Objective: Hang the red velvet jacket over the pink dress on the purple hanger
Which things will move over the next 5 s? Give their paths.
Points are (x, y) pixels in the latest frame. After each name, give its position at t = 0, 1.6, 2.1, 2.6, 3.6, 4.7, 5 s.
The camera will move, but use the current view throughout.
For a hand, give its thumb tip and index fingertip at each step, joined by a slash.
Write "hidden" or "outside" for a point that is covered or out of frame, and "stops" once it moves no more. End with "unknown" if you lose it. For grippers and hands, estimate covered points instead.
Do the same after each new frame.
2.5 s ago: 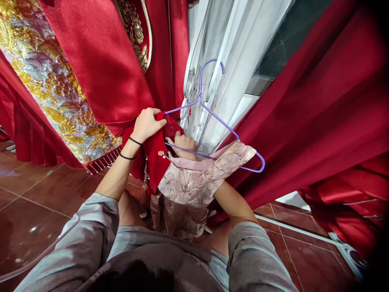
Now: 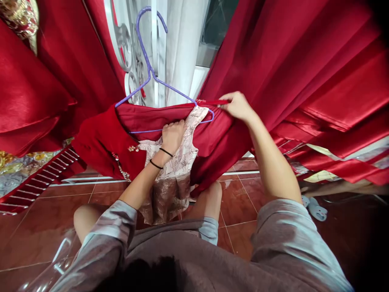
red velvet jacket: (119, 144) (157, 132) (151, 128) (158, 133) (148, 137) (143, 135) (149, 135)
pink brocade dress: (170, 174) hidden hidden (158, 186) (158, 201) stops
purple hanger: (152, 85) hidden hidden (149, 73) stops
right hand: (219, 106)/(215, 106) (170, 179)/(159, 163) (196, 122)/(201, 131) (201, 151)/(207, 166) (153, 161)/(150, 157) (139, 137)/(141, 136) (150, 133)/(153, 130)

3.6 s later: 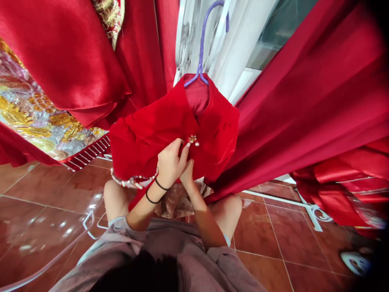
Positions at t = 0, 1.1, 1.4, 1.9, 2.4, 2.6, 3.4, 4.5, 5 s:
left hand: (183, 143)/(181, 147) (102, 119)/(101, 134) (114, 125)/(115, 132) (128, 126)/(120, 114) (154, 105)/(150, 99) (150, 93)/(143, 104) (147, 96)/(145, 100) (169, 150)/(165, 151) (168, 131)/(165, 134)
right hand: (178, 158)/(176, 153) (172, 132)/(173, 131) (182, 131)/(185, 128) (192, 133)/(203, 131) (202, 125)/(205, 116) (190, 133)/(195, 123) (183, 136)/(184, 127) (198, 170)/(195, 166) (211, 171)/(211, 180)

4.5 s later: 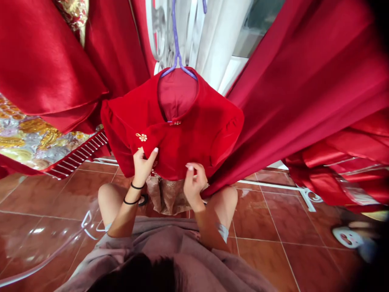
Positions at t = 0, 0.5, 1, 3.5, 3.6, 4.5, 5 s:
red velvet jacket: (173, 130) (174, 132) (176, 129) (227, 207) stops
pink brocade dress: (169, 196) (169, 196) (169, 196) (168, 168) (170, 169) (174, 191) (175, 193)
left hand: (159, 148)/(156, 150) (156, 129)/(154, 132) (138, 124)/(130, 116) (104, 111)/(104, 100) (111, 104)/(112, 100) (159, 178)/(158, 179) unknown
right hand: (190, 166)/(188, 162) (206, 165)/(207, 174) (207, 159)/(223, 154) unknown

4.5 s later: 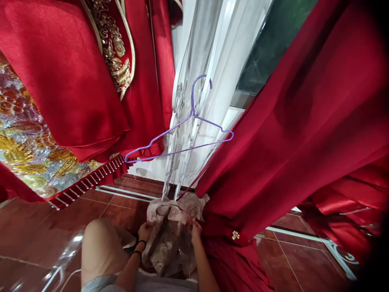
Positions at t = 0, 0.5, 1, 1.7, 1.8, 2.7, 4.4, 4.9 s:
pink brocade dress: (172, 231) (173, 234) (164, 235) (162, 207) (167, 207) (180, 200) (171, 203) (179, 199)
right hand: (192, 204)/(191, 213) (184, 218)/(184, 213) unknown

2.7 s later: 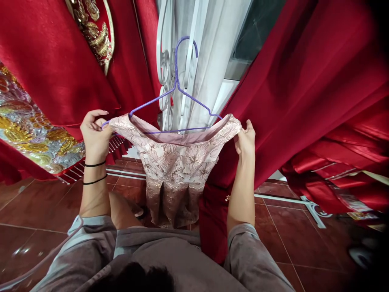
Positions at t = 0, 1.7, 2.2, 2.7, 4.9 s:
red velvet jacket: (216, 223) (216, 223) (216, 223) (216, 223) (96, 174)
pink brocade dress: (175, 170) (165, 171) (171, 165) (171, 172) (171, 172)
left hand: (121, 123)/(108, 114) (137, 116)/(138, 109) (143, 112)/(141, 104) (145, 168)/(146, 164) (42, 139)/(49, 134)
right hand: (233, 124)/(246, 118) (214, 120)/(212, 118) unknown

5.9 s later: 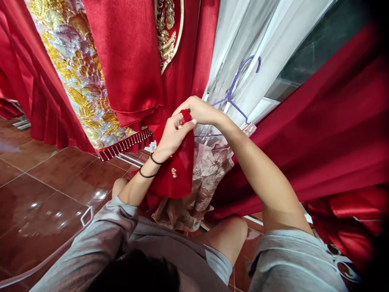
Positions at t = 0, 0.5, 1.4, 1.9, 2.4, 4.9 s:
red velvet jacket: (173, 166) (165, 158) (175, 139) (182, 149) (176, 143) (172, 155)
left hand: (194, 120)/(187, 126) (160, 146)/(152, 155) (150, 154)/(151, 149) (162, 144)/(159, 146) unknown
right hand: (177, 117)/(174, 119) (177, 99)/(175, 101) (209, 106)/(205, 101) (218, 117)/(209, 124) (205, 133)/(207, 136) unknown

